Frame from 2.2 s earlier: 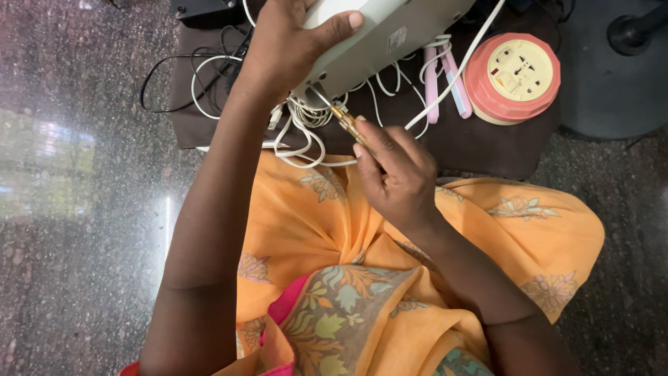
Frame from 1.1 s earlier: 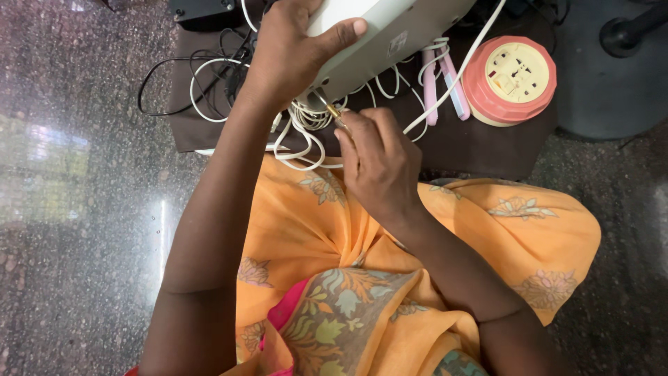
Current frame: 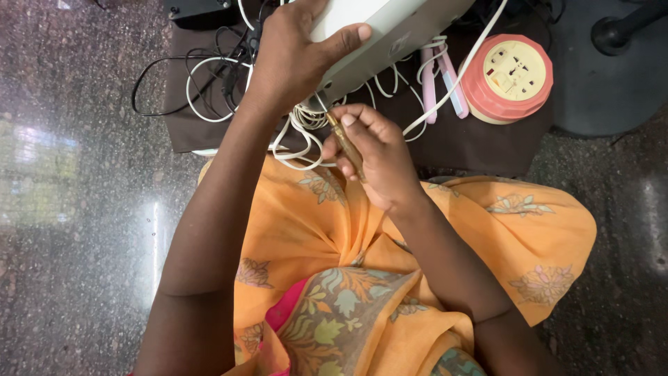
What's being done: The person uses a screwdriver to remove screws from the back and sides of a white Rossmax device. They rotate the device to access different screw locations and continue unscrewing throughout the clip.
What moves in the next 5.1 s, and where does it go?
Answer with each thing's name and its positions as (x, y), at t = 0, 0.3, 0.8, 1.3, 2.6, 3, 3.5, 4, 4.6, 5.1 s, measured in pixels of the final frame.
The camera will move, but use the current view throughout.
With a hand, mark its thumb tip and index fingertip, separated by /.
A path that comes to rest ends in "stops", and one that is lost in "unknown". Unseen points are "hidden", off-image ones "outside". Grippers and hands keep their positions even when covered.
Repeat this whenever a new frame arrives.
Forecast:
white Rossmax nebulizer: (385, 28) (384, 28) (387, 27) (384, 23) (386, 25) (385, 26) (386, 27) (385, 26) (385, 27) (399, 10)
amber-handled screwdriver: (340, 134) (339, 130) (340, 136) (342, 128) (345, 125) (345, 119) (350, 120) (352, 117) (346, 128) (418, 97)
left hand: (368, 35)/(346, 16) (368, 35)/(344, 18) (370, 34)/outside (367, 32)/outside (368, 32)/outside (366, 31)/(344, 1) (367, 32)/(345, 2) (368, 31)/(345, 2) (364, 31)/(342, 1) (362, 30)/outside
right hand: (344, 121)/(335, 117) (324, 138)/(337, 119) (345, 119)/(325, 128) (332, 130)/(341, 119) (336, 135)/(343, 107) (354, 142)/(352, 124) (363, 126)/(362, 115) (370, 142)/(365, 126) (353, 152)/(362, 123) (445, 112)/(430, 100)

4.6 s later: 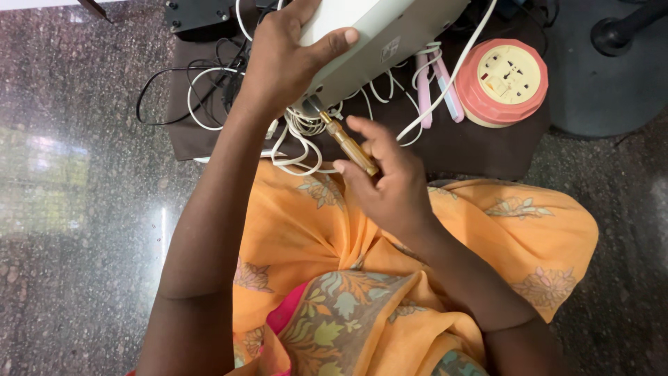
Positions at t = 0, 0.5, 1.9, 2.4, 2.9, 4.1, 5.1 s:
white Rossmax nebulizer: (376, 32) (389, 16) (397, 15) (397, 17) (396, 15) outside outside
amber-handled screwdriver: (338, 132) (410, 100) (434, 66) (435, 62) (434, 65) (436, 64) outside
left hand: (355, 37)/(334, 9) (352, 36)/outside (362, 60)/outside (362, 61)/outside (363, 62)/outside (418, 30)/outside (399, 47)/outside
right hand: (346, 155)/(355, 127) (437, 115)/(422, 102) (447, 68)/(436, 57) (432, 72)/(440, 60) (421, 74)/(439, 50) (440, 72)/(444, 47) (513, 5)/outside

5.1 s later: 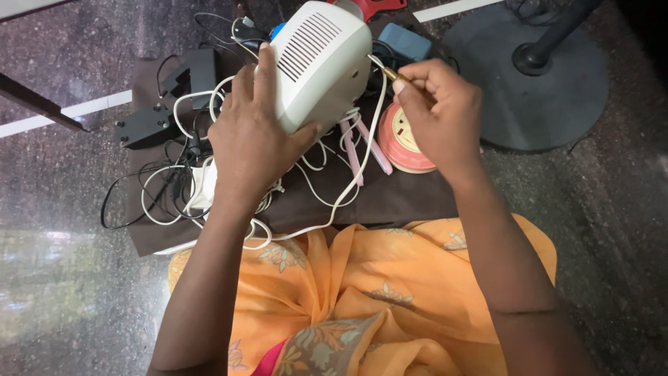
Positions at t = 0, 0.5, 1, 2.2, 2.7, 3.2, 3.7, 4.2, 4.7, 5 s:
white Rossmax nebulizer: (311, 86) (312, 84) (316, 91) (320, 89) stops
amber-handled screwdriver: (394, 75) (391, 73) (397, 89) (397, 68) (399, 85) (406, 82) (400, 75) (402, 97) (404, 81) (399, 86)
right hand: (397, 84)/(403, 75) (389, 90)/(397, 70) (397, 84)/(390, 80) (411, 82)/(407, 69) (395, 92)/(404, 76) (403, 82)/(402, 75) (404, 94)/(409, 79) (394, 105)/(388, 91) (410, 85)/(411, 82) (398, 97)/(400, 85)

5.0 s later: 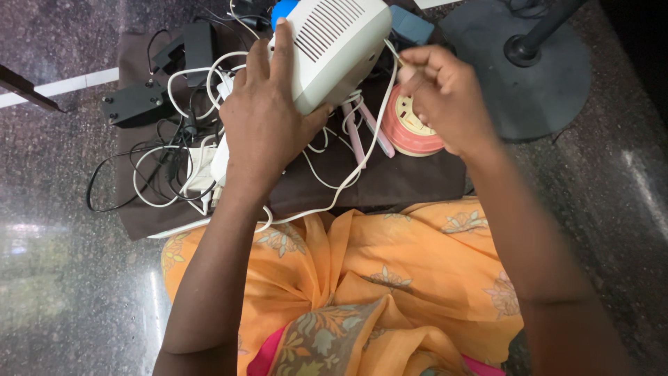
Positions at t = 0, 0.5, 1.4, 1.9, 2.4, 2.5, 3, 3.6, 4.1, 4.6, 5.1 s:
white Rossmax nebulizer: (329, 69) (329, 70) (313, 72) (318, 107) (326, 119) (323, 105) (310, 49) (322, 70) (329, 75) (313, 79) (326, 83)
amber-handled screwdriver: (404, 66) (417, 62) (382, 8) (411, 25) (451, 66) (458, 53) outside (400, 12) outside (430, 17) (397, 65)
left hand: (324, 113)/(276, 21) (324, 113)/(277, 22) (319, 137)/(264, 55) (294, 207)/(266, 166) (301, 223)/(282, 195) (298, 214)/(278, 187) (301, 148)/(291, 127) (324, 159)/(323, 144) (344, 160)/(329, 139) (312, 143)/(292, 121) (279, 130)/(255, 82)
right hand: (403, 77)/(404, 66) (416, 70)/(420, 68) (350, 24)/(371, 7) (379, 42)/(385, 41) (426, 74)/(410, 65) (431, 56)/(413, 49) outside outside outside (401, 5)/(395, 9) (366, 60)/(372, 31)

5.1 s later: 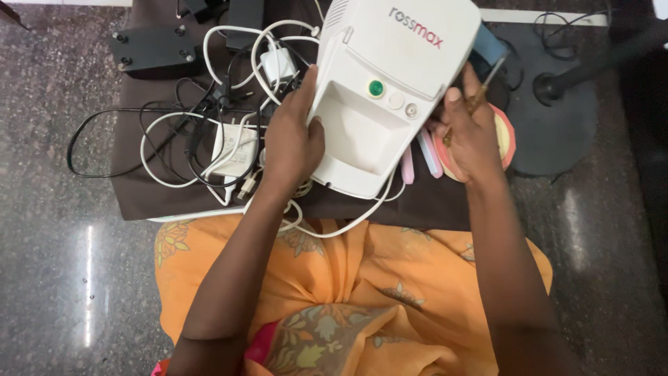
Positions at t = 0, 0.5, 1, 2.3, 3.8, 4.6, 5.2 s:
amber-handled screwdriver: (475, 101) (477, 88) (531, 91) (450, 108) (440, 103) (434, 94) (413, 99)
left hand: (316, 123)/(309, 63) (312, 139)/(307, 77) (319, 133)/(308, 76) (323, 124)/(309, 77) stops
right hand: (453, 89)/(452, 51) (453, 83)/(449, 45) (500, 87)/(495, 77) (465, 116)/(470, 105) (454, 112)/(460, 104) (434, 122)/(430, 69) (425, 110)/(432, 74)

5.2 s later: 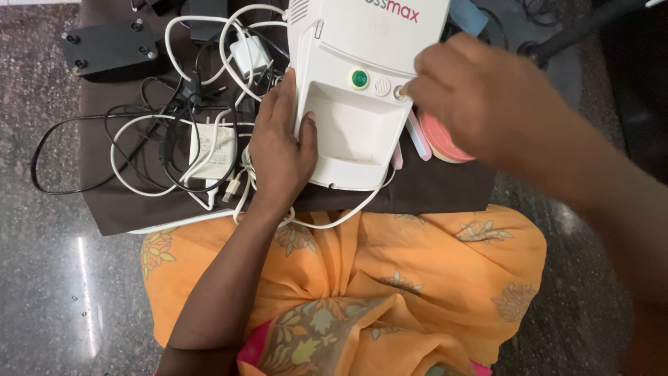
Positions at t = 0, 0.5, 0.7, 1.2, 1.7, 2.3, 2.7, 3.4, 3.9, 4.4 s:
white Rossmax nebulizer: (366, 79) (365, 79) (366, 79) (367, 80) (366, 77) (360, 80) (351, 78) (354, 82) stops
amber-handled screwdriver: (405, 90) (412, 90) (405, 91) (429, 79) (428, 87) (418, 90) (432, 76) (416, 89) (414, 92) (420, 92)
left hand: (306, 117)/(287, 68) (305, 117)/(286, 67) (306, 117)/(287, 68) (306, 117)/(289, 68) (309, 113)/(289, 67) (303, 120)/(285, 53) (313, 128)/(289, 71) (319, 124)/(289, 69) stops
right hand: (418, 102)/(424, 61) (425, 99)/(446, 50) (429, 99)/(433, 61) (427, 108)/(453, 76) (434, 112)/(437, 67) (454, 96)/(430, 67) (442, 98)/(447, 60) (425, 78)/(453, 66) (424, 93)/(452, 68) (425, 107)/(443, 83)

